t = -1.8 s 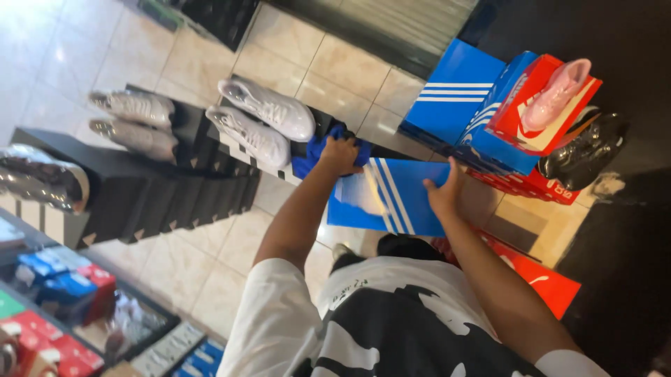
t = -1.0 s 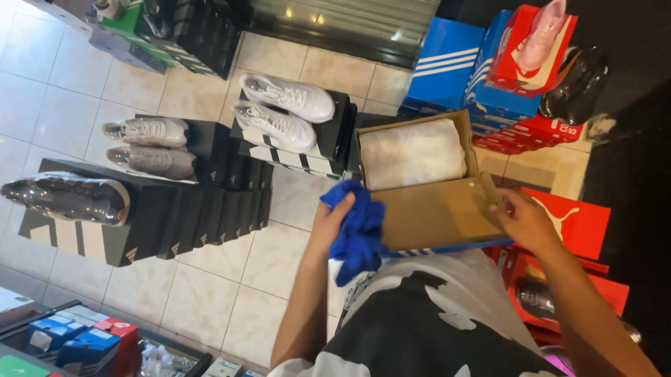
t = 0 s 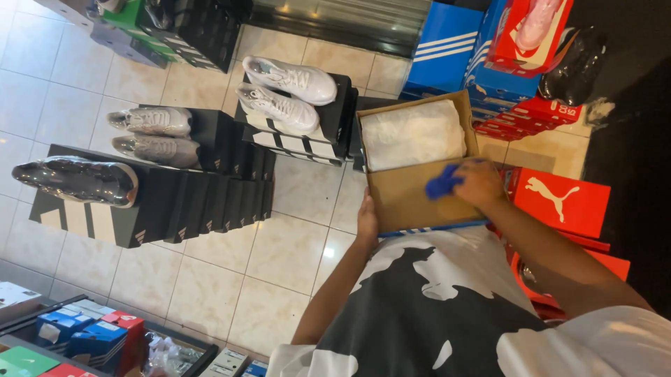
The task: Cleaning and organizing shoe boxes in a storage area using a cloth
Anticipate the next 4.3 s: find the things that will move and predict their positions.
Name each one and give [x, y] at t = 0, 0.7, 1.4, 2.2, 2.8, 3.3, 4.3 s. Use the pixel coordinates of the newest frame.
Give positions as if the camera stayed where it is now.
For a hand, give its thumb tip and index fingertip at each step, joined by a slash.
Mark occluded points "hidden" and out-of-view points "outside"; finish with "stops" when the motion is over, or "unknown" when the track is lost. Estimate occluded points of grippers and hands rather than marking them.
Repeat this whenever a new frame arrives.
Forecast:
blue cleaning cloth: [446, 182] [429, 167] [389, 209] [470, 146] [569, 87] [501, 132] [447, 76]
blue Adidas shoe box: [421, 161] [424, 164] [426, 162] [412, 139] [490, 82] [438, 84] [450, 38]
left hand: [368, 197]/[367, 187] [372, 194]/[371, 185] [365, 186]/[364, 181] [368, 127]/[359, 142] [449, 73]/[404, 66] [410, 25]/[390, 17] [439, 37]/[424, 38]
right hand: [450, 187]/[448, 180] [438, 175]/[433, 165] [409, 214]/[397, 205] [469, 128]/[461, 140] [570, 72]/[552, 74] [490, 107]/[495, 109] [467, 71]/[454, 80]

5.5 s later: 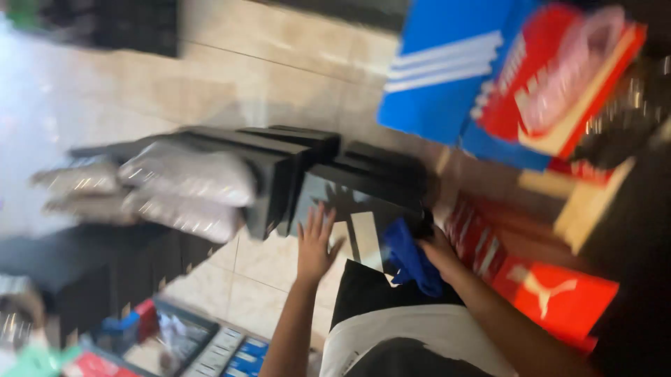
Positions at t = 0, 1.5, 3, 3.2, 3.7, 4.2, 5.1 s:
blue cleaning cloth: [410, 257] outside outside outside outside outside outside
left hand: [343, 239]/[337, 211] outside outside outside outside outside outside
right hand: [410, 238]/[425, 222] outside outside outside outside outside outside

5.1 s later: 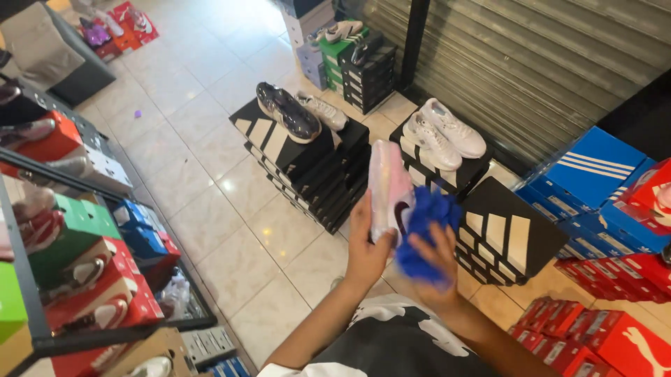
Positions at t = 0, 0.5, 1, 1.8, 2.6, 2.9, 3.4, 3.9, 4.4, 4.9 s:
blue cleaning cloth: [428, 230] [313, 174] [408, 238] [577, 285] [563, 297] [598, 275] [617, 224] [581, 244] [535, 264] [555, 253]
small pink sneaker with black swoosh: [390, 194] [338, 197] [385, 215] [541, 259] [661, 187] [610, 215] [631, 172] [549, 205] [508, 224] [519, 208]
left hand: [394, 231]/[371, 192] [319, 223]/[320, 177] [362, 215]/[374, 196] [508, 260]/[515, 248] [607, 187]/[636, 168] [615, 174]/[649, 175] [660, 175]/[625, 155] [553, 188]/[521, 174] [513, 208]/[492, 198] [509, 209]/[493, 206]
right hand: [412, 268]/[423, 228] [351, 161]/[360, 144] [426, 227]/[409, 224] [582, 303]/[598, 280] [604, 305]/[596, 301] [600, 267]/[599, 261] [609, 197]/[610, 207] [566, 229]/[558, 232] [529, 251]/[536, 263] [552, 240]/[554, 248]

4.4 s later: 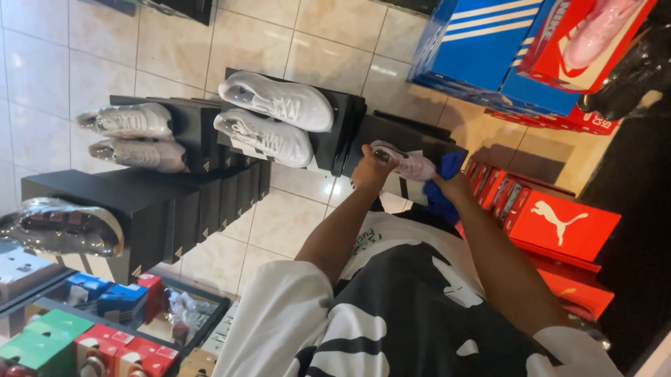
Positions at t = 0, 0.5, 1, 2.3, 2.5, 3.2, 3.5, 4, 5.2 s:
blue cleaning cloth: [445, 186] [446, 207] [337, 304] outside outside outside outside outside outside
left hand: [395, 162]/[371, 155] [383, 191]/[368, 188] [328, 324]/[317, 311] outside outside outside outside outside outside
right hand: [434, 179]/[447, 179] [438, 203]/[449, 193] [334, 308]/[323, 290] outside outside outside outside outside outside

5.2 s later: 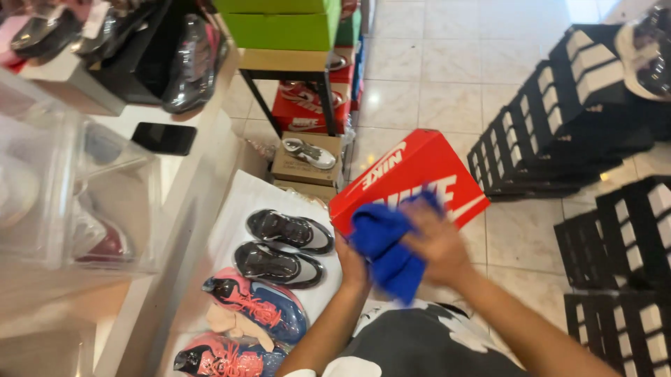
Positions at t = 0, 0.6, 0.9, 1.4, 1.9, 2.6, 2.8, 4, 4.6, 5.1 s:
blue cleaning cloth: [388, 243] [612, 193] outside outside outside outside [640, 256] outside outside outside
small red Nike shoe box: [413, 191] [532, 219] [597, 201] outside outside outside outside outside outside outside
left hand: [366, 223]/[347, 205] [458, 208]/[450, 204] [532, 190]/[536, 197] [650, 173]/[634, 195] outside/[635, 150] outside/[670, 158] outside outside outside outside
right hand: [402, 249]/[402, 228] [598, 199]/[609, 166] outside outside outside outside outside outside outside outside

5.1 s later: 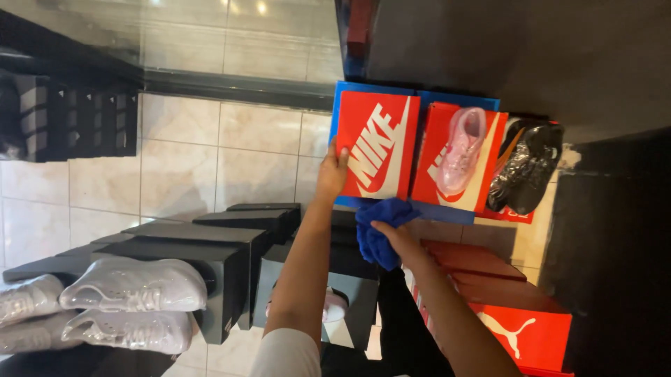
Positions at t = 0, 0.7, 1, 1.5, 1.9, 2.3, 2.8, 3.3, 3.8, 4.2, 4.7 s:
blue cleaning cloth: [381, 230] [396, 265] [367, 305] [347, 319] [353, 259] [368, 234] [377, 301] [319, 315] [330, 289] [288, 267] [357, 271]
small pink sneaker with black swoosh: [327, 306] [327, 306] [327, 306] [305, 293] [354, 186] [373, 155] [379, 159] stops
small red Nike shoe box: [375, 145] [390, 151] stops
left hand: [345, 149]/[337, 138] [320, 242]/[319, 234] [286, 315]/[259, 304] [296, 304]/[280, 290] [365, 188]/[353, 159] [384, 142]/[382, 105] [364, 210]/[350, 182] [274, 338]/[264, 330] [261, 308]/[265, 308] [270, 301]/[269, 312] [265, 301]/[264, 310]
right hand: [363, 230]/[372, 221] [393, 274]/[400, 255] [357, 318]/[365, 302] [339, 313]/[348, 307] [362, 240]/[361, 251] [379, 226]/[377, 224] [372, 294]/[369, 284] [317, 344]/[328, 308] [341, 320]/[336, 298] [279, 271]/[294, 259] [355, 278]/[358, 260]

